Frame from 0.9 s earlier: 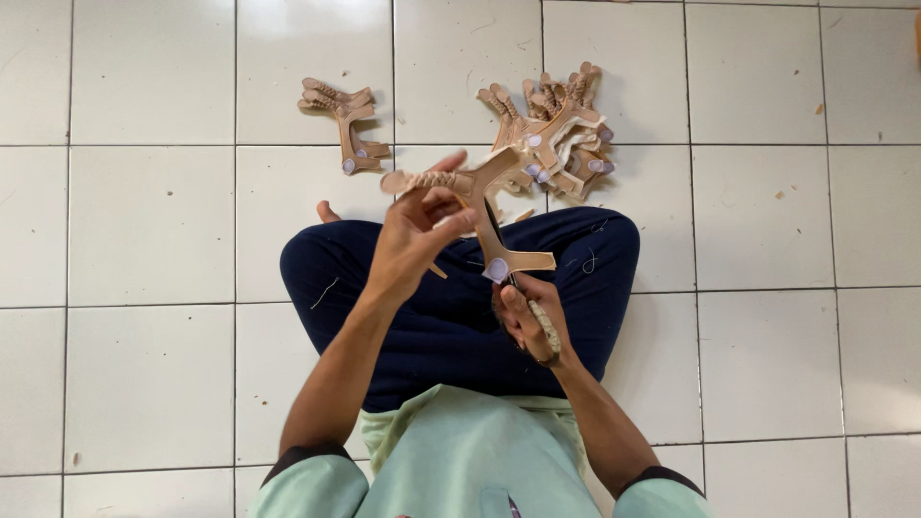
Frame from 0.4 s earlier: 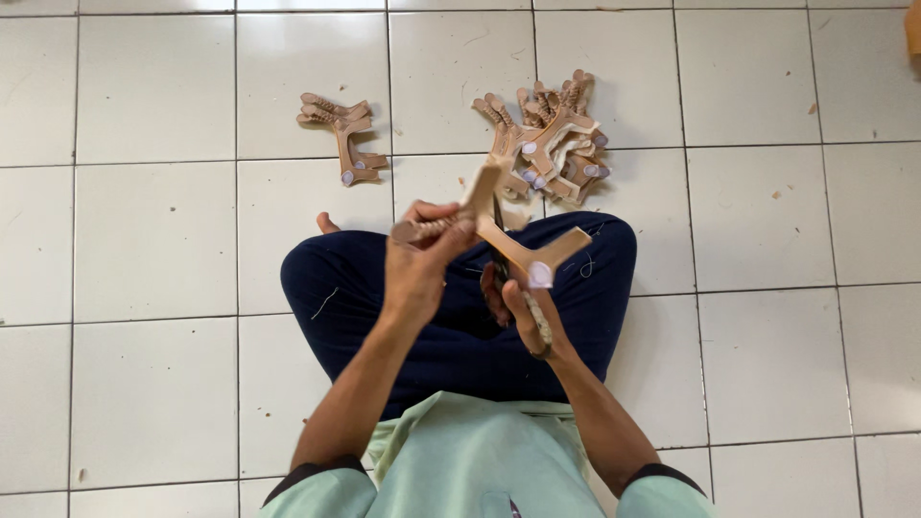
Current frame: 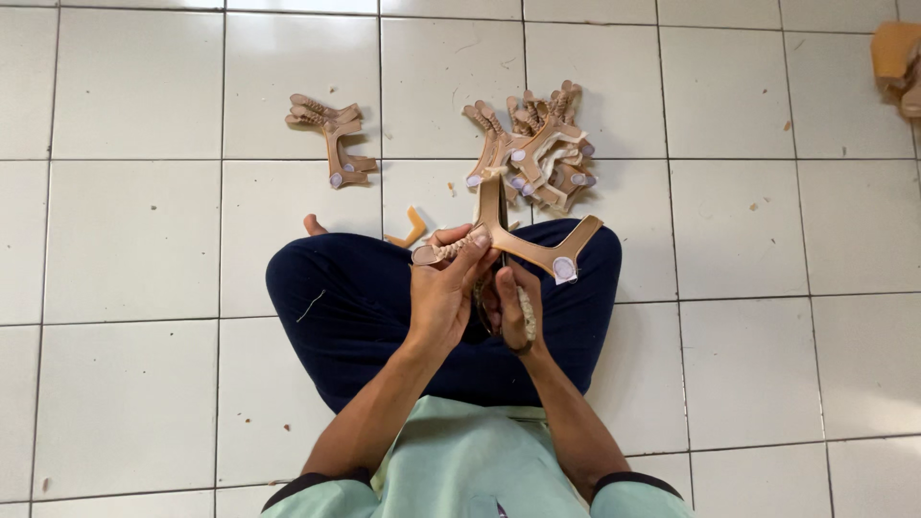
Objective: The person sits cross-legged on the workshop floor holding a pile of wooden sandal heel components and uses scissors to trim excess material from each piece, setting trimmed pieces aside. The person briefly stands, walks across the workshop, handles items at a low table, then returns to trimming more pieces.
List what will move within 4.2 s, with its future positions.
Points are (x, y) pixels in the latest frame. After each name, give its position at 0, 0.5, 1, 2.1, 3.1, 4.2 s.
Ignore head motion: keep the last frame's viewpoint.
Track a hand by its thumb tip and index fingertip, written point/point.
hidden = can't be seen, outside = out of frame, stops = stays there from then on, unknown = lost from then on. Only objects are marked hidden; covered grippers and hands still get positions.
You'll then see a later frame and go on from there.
scissors with wrapped handle: (507, 270) (490, 265) (506, 263) (485, 290) (517, 231) (565, 234)
tan branched sandal piece: (497, 237) (416, 219) (415, 206) (437, 234) (319, 127) (296, 110)
left hand: (475, 241)/(471, 231) (425, 198)/(428, 204) (431, 205)/(423, 192) (433, 228)/(427, 205) (329, 193)/(293, 155) (326, 120)/(312, 109)
right hand: (510, 271)/(485, 283) (490, 285)/(480, 287) (507, 274)/(496, 293) (489, 305)/(474, 311) (523, 232)/(504, 254) (585, 238)/(545, 245)

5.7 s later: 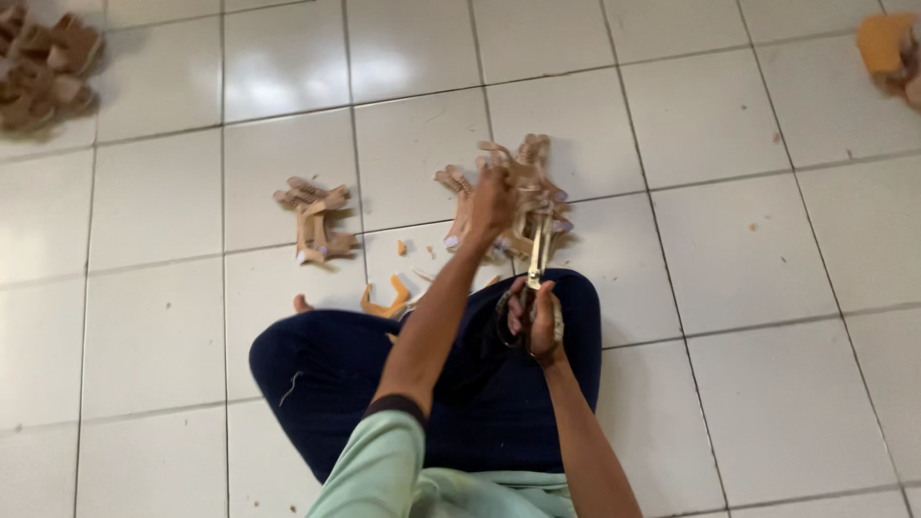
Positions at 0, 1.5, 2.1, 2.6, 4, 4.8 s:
scissors with wrapped handle: (534, 283) (538, 334) (550, 339) (516, 378) (533, 393) (533, 393)
tan sandal piece with white lining: (524, 176) (485, 293) (496, 287) (478, 297) (510, 319) (508, 318)
left hand: (521, 182)/(510, 171) (486, 300)/(486, 272) (488, 300)/(484, 276) (464, 278)/(474, 280) (497, 311)/(501, 314) (498, 311)/(500, 315)
right hand: (550, 280)/(510, 289) (509, 352)/(543, 321) (519, 351)/(556, 325) (521, 405)/(535, 382) (519, 321)/(466, 362) (515, 322)/(465, 364)

